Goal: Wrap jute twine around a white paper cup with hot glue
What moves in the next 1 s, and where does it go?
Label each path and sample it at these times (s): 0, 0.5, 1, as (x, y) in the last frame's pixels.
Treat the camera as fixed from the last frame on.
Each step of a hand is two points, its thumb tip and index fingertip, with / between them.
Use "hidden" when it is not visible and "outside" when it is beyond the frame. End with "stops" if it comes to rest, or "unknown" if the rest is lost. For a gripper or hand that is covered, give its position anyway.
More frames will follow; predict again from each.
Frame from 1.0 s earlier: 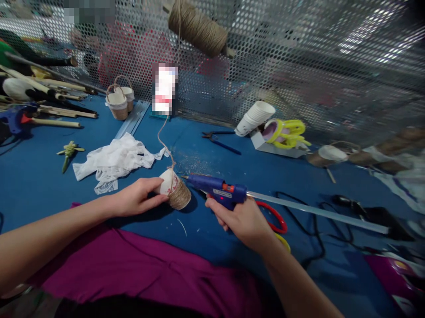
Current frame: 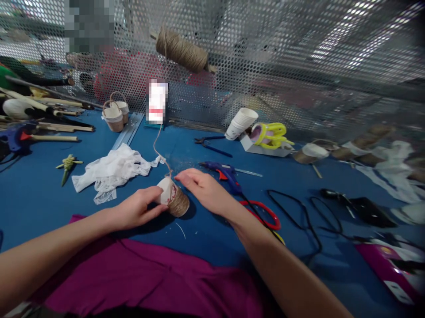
twine-wrapped white paper cup: (173, 197) (176, 204) (178, 207)
jute twine strand: (156, 148) (174, 147) (175, 151)
left hand: (166, 205)/(162, 207) (169, 208)/(169, 209) (171, 213)/(171, 214)
right hand: (180, 175)/(179, 185) (186, 178)/(187, 183) (187, 180)/(189, 186)

